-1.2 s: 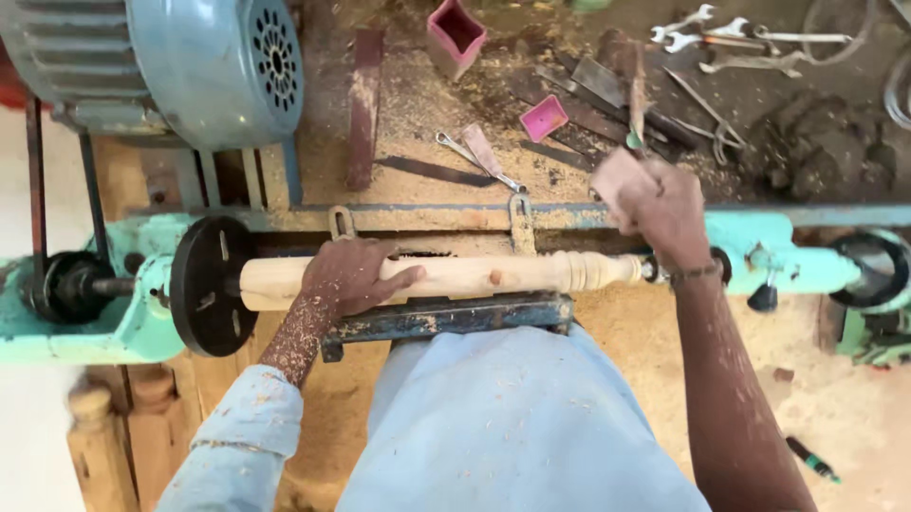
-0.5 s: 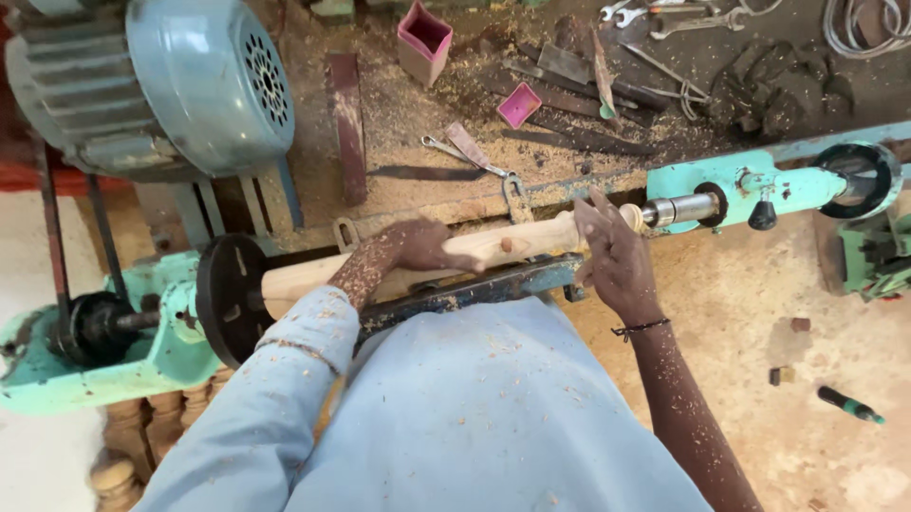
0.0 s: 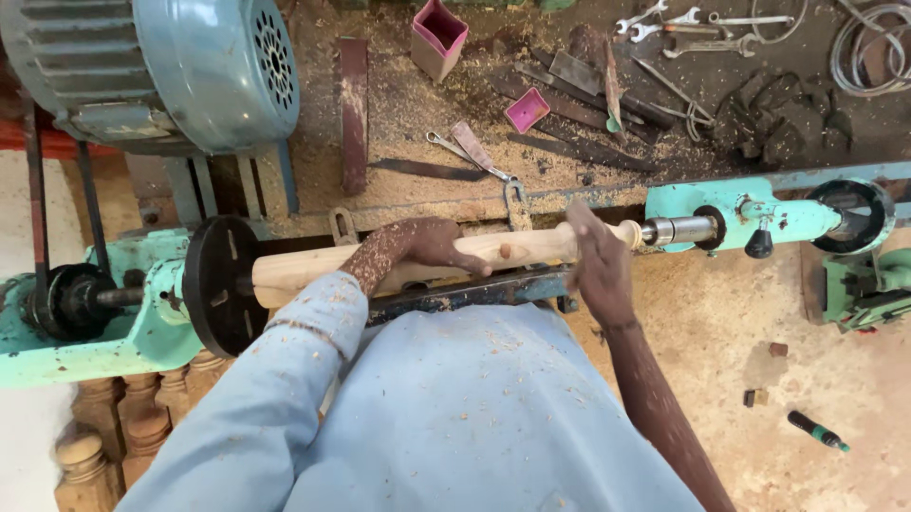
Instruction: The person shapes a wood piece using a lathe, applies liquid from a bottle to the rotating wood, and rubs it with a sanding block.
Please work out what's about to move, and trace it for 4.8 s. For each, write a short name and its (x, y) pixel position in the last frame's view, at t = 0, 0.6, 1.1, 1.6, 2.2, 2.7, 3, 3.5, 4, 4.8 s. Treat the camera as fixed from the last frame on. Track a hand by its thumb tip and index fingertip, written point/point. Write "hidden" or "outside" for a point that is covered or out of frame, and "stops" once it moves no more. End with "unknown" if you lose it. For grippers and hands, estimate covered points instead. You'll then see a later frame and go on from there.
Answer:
pinkish sanding block: (584, 223) (575, 214) (576, 221) (575, 204) (572, 207) (580, 238) (581, 228) (576, 199) (576, 233) (570, 215)
left hand: (483, 274)/(454, 258) (488, 278)/(450, 253) (502, 278)/(486, 248) (506, 250)/(464, 253) (506, 254)/(456, 254) (476, 276)/(463, 223) (415, 284)/(397, 228) (414, 293)/(380, 235) (411, 293)/(378, 242) (406, 299)/(382, 248)
right hand: (585, 217)/(577, 200) (581, 211)/(572, 195) (574, 219)/(565, 196) (580, 212)/(568, 198) (584, 223)/(576, 212) (580, 226)/(569, 199) (583, 224)/(572, 197) (580, 226)/(594, 192) (575, 225)/(569, 193) (571, 227)/(563, 197)

